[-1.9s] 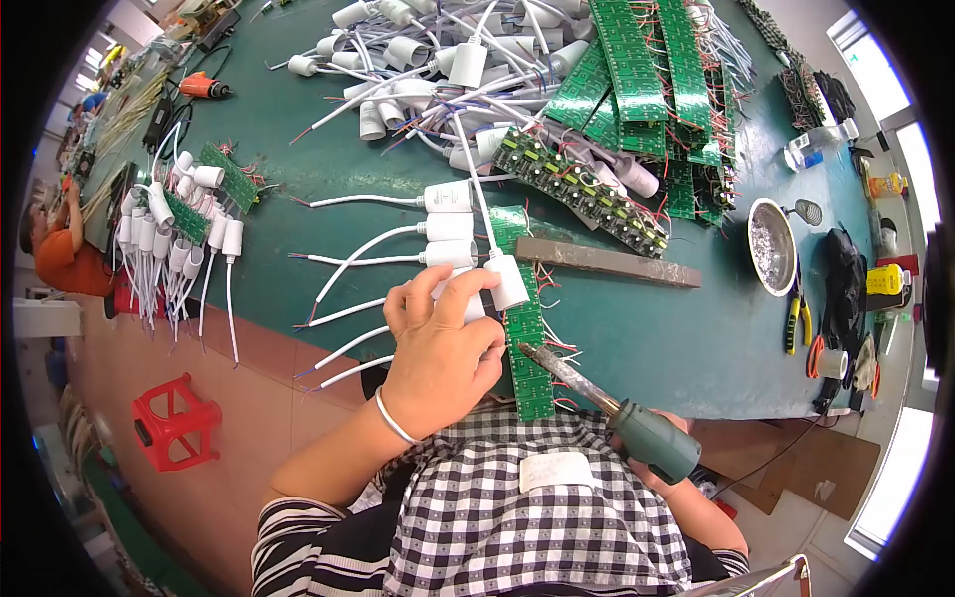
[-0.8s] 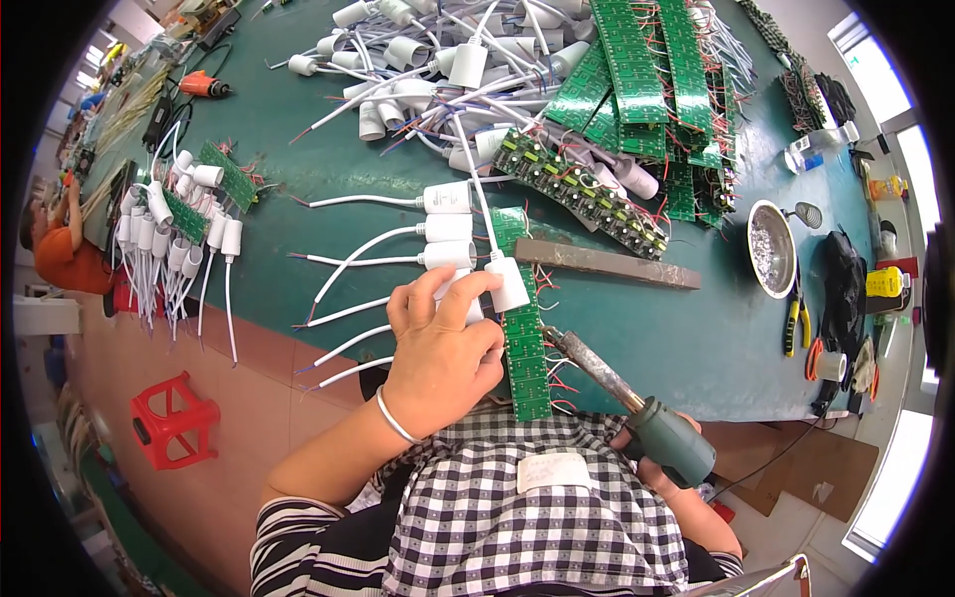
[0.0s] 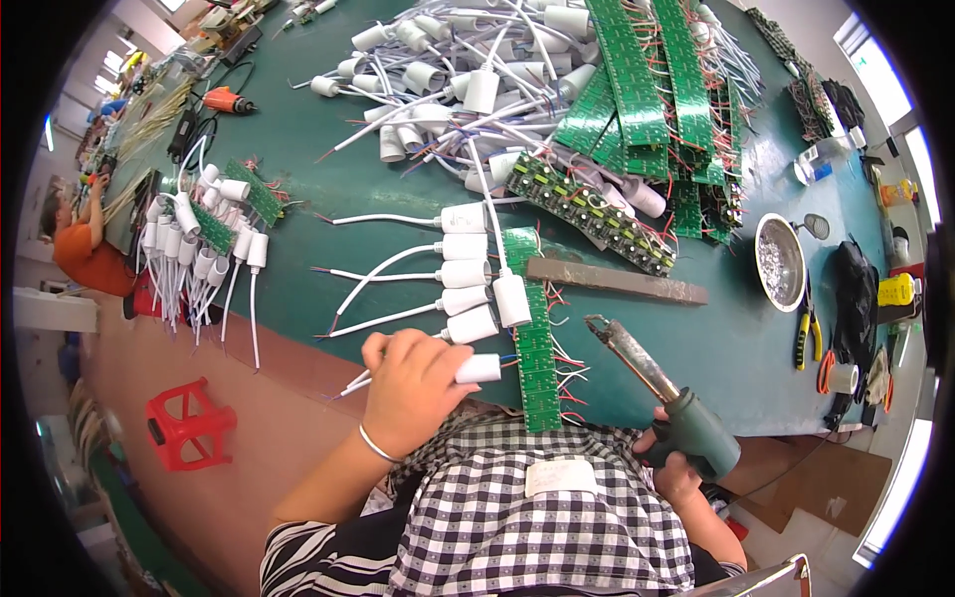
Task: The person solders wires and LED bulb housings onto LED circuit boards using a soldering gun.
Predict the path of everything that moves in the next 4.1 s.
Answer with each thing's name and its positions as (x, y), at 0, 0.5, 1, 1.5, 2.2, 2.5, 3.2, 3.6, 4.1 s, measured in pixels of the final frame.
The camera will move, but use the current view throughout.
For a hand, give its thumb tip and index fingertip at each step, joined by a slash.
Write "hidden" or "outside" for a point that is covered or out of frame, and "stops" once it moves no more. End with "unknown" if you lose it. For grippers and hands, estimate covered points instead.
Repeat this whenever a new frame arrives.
green soldering gun: (685, 418) (700, 406) (703, 402) (698, 394) (696, 401) (695, 405) (669, 438) (656, 445) (635, 450)
white bulb housing with cable: (477, 369) (493, 336) stops
white bulb housing with cable: hidden hidden hidden (346, 123) (321, 200) (296, 206) (471, 384) (476, 385) (480, 385)
white bulb housing with cable: hidden hidden hidden (347, 152) (337, 236) stops
left hand: (466, 392)/(463, 356) (397, 177)/(397, 164) (388, 63)/(386, 77) (246, 163)/(259, 156) (316, 186)/(293, 170) (308, 202)/(287, 189) (488, 381)/(485, 370) (501, 383)/(496, 377) (500, 385)/(495, 381)
right hand: (668, 457)/(658, 404) (688, 448)/(669, 402) (688, 445)/(679, 402) (683, 441)/(667, 399) (686, 447)/(667, 398) (683, 452)/(667, 400) (659, 478)/(648, 443) (641, 484)/(641, 445) (620, 477)/(632, 447)

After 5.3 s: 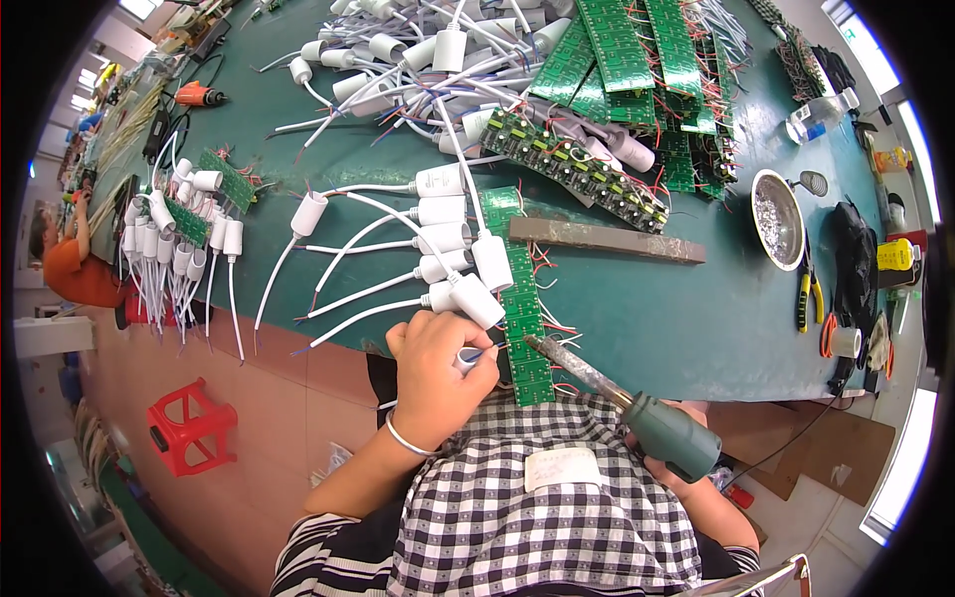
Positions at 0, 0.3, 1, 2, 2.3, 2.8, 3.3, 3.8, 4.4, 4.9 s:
green soldering gun: (651, 421) (645, 421) (636, 422) (695, 390) (723, 377) (724, 371) (702, 390) (676, 417) (647, 425) (641, 422)
white bulb housing with cable: (466, 360) (473, 367) (475, 368) (468, 370) (520, 335) (461, 342) stops
white bulb housing with cable: (309, 213) (309, 213) (309, 213) (309, 213) (309, 213) (304, 210) (432, 416) (453, 365) (479, 372) (477, 375)
left hand: (488, 358)/(481, 353) (490, 357)/(488, 356) (491, 356)/(492, 355) (460, 378)/(467, 362) (479, 323)/(519, 301) (318, 219)/(296, 199) (452, 415)/(449, 401) (487, 378)/(490, 371) stops
right hand: (628, 458)/(634, 416) (628, 456)/(634, 422) (620, 454)/(624, 433) (688, 434)/(662, 393) (716, 429)/(689, 377) (721, 420)/(693, 371) (698, 440)/(659, 383) (667, 460)/(653, 416) (636, 457)/(640, 431) (631, 457)/(632, 442)

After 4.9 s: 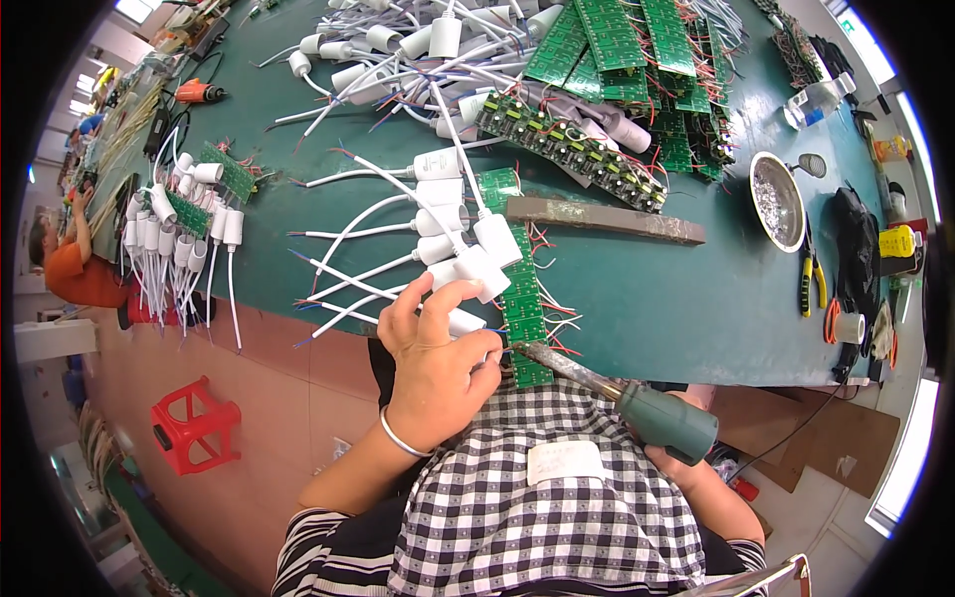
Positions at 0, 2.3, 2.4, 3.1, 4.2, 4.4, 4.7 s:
green soldering gun: (645, 407) (715, 365) (715, 365) (720, 356) (719, 317) (719, 322) (714, 308)
white bulb housing with cable: (477, 360) (472, 353) (472, 354) (489, 316) (482, 330) stops
white bulb housing with cable: (300, 63) (300, 63) (300, 63) (300, 63) (300, 63) (301, 65) (308, 146)
left hand: (486, 360)/(490, 356) (481, 367)/(486, 348) (478, 370)/(482, 345) (501, 339)/(516, 327) (313, 77)/(286, 87) (323, 89)/(300, 85) (267, 238)/(254, 215)
right hand: (636, 444)/(636, 428) (719, 421)/(685, 363) (720, 421)/(689, 362) (724, 409)/(692, 358) (725, 369)/(693, 333) (720, 370)/(692, 334) (721, 354)/(683, 323)

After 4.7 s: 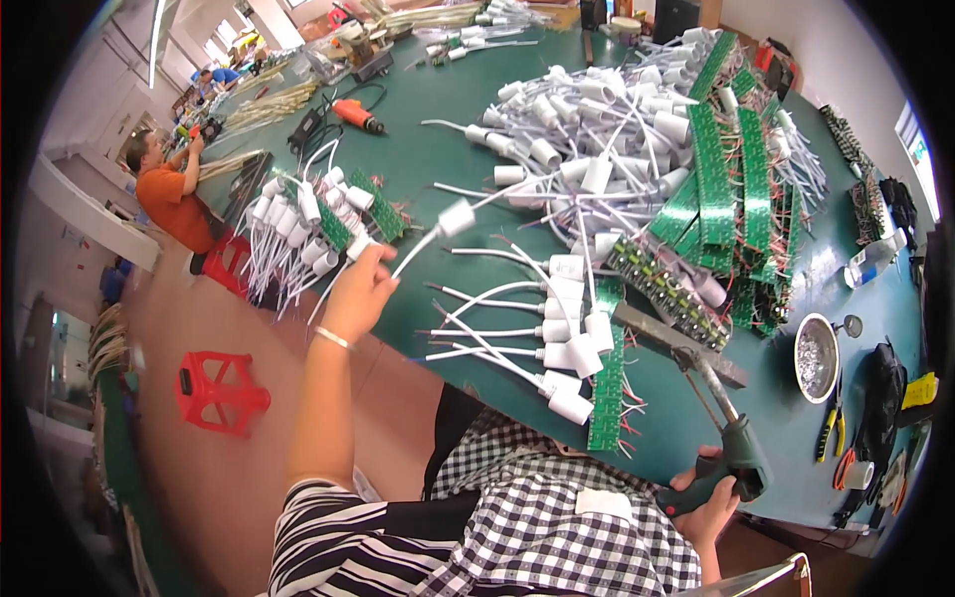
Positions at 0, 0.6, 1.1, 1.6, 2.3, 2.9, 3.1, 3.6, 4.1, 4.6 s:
green soldering gun: (739, 440) (731, 458) (718, 474) (698, 492) (717, 493) (724, 478) (723, 492) (691, 507) (669, 520) (662, 518)
white bulb housing with cable: (457, 219) (436, 265) (424, 370) (532, 468) (511, 446) (562, 359) (581, 357) (554, 440) (549, 428) (548, 427)
left hand: (396, 280)/(391, 255) (441, 270)/(431, 255) (453, 379)/(447, 359) (544, 473)/(547, 463) (515, 439)/(513, 432) (548, 390)/(558, 380) (582, 378)/(595, 372) (560, 443)/(567, 433) stops
right hand: (734, 477)/(711, 450) (723, 497)/(699, 465) (715, 513)/(703, 473) (694, 526)/(673, 492) (705, 522)/(692, 488) (716, 514)/(710, 477) (715, 525)/(710, 481) (680, 539)/(673, 506) (650, 551)/(670, 519) (638, 557)/(657, 520)

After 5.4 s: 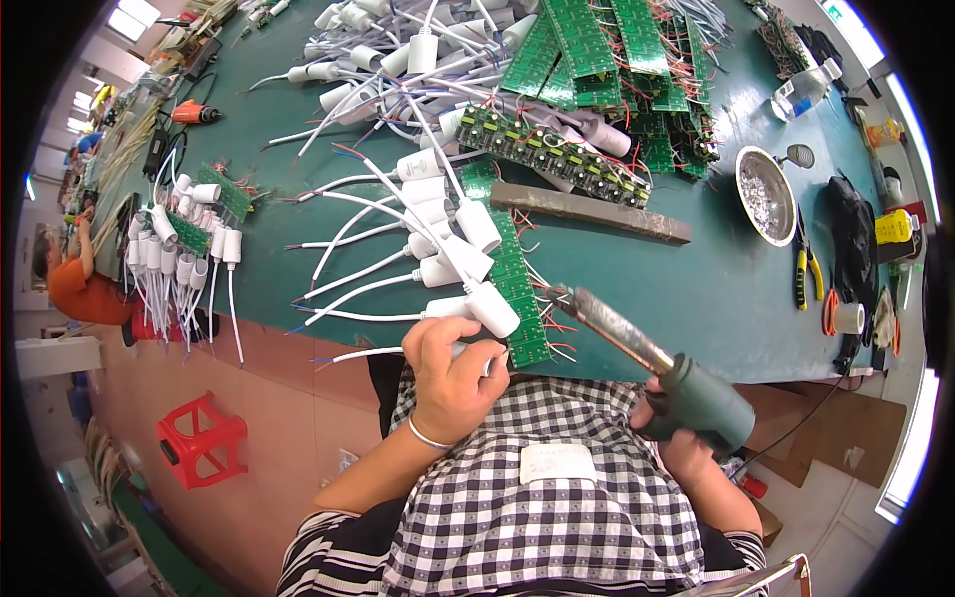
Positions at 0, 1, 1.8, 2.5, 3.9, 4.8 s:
green soldering gun: (688, 385) (659, 406) (635, 418) (703, 370) (748, 303) (733, 299)
green circuit board strip: (509, 267) (509, 267) (509, 267) (509, 267) (439, 281) (395, 242)
left hand: (494, 357)/(494, 349) (494, 367)/(501, 356) (496, 365)/(500, 354) (495, 367)/(500, 355) (402, 345)/(391, 335) (397, 287)/(370, 250)
right hand: (673, 426)/(645, 386) (645, 437)/(640, 414) (624, 451)/(634, 422) (703, 421)/(665, 371) (740, 359)/(712, 292) (728, 351)/(705, 301)

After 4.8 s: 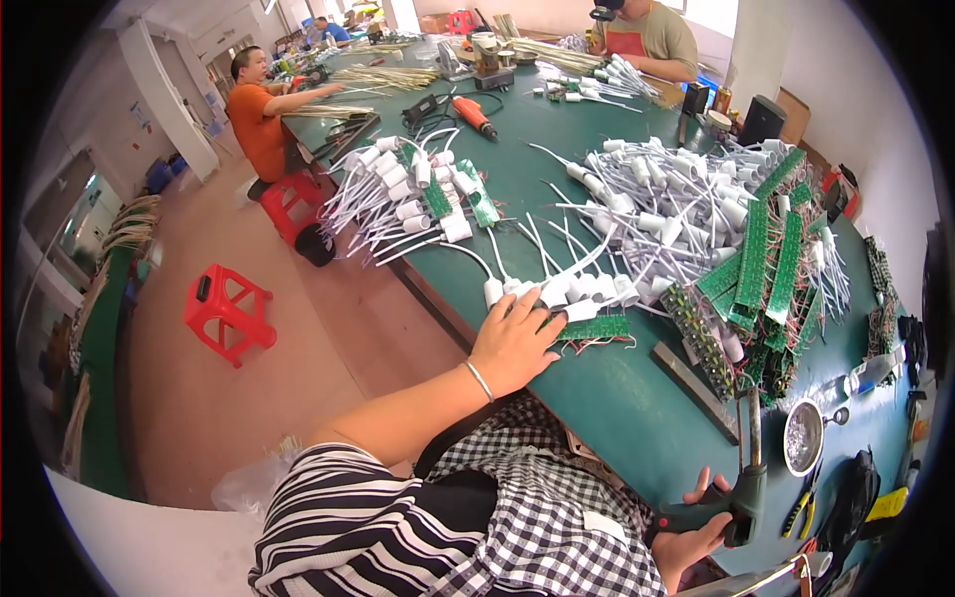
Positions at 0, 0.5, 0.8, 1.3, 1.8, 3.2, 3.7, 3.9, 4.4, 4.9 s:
green soldering gun: (751, 485) (760, 487) (761, 473) (758, 483) (793, 508) (786, 508) (792, 489) (799, 483) (799, 464) (791, 456)
green circuit board strip: (575, 328) (518, 236) (325, 96) (409, 156) hidden hidden hidden hidden hidden hidden
flat metal bar: (697, 393) (697, 393) (697, 393) (697, 393) (697, 393) (698, 402) (673, 431) stops
bunch of white bulb housings: hidden hidden hidden hidden hidden hidden (621, 185) (621, 185) (613, 197) (585, 209)
left hand: (552, 356)/(560, 320) (525, 234)/(517, 214) (350, 62)/(345, 61) (429, 154)/(425, 150) (673, 255)/(687, 235) (667, 381)/(676, 364) (653, 364)/(646, 356) (640, 175)/(641, 172) (598, 200)/(605, 192) (555, 216)/(565, 204)
right hand: (731, 516)/(731, 483) (724, 496)/(716, 485) (716, 472)/(713, 479) (727, 512)/(727, 482) (770, 536)/(777, 497) (765, 539)/(770, 501) (773, 518)/(775, 486) (780, 512)/(782, 484) (783, 489)/(783, 462) (777, 486)/(774, 453)

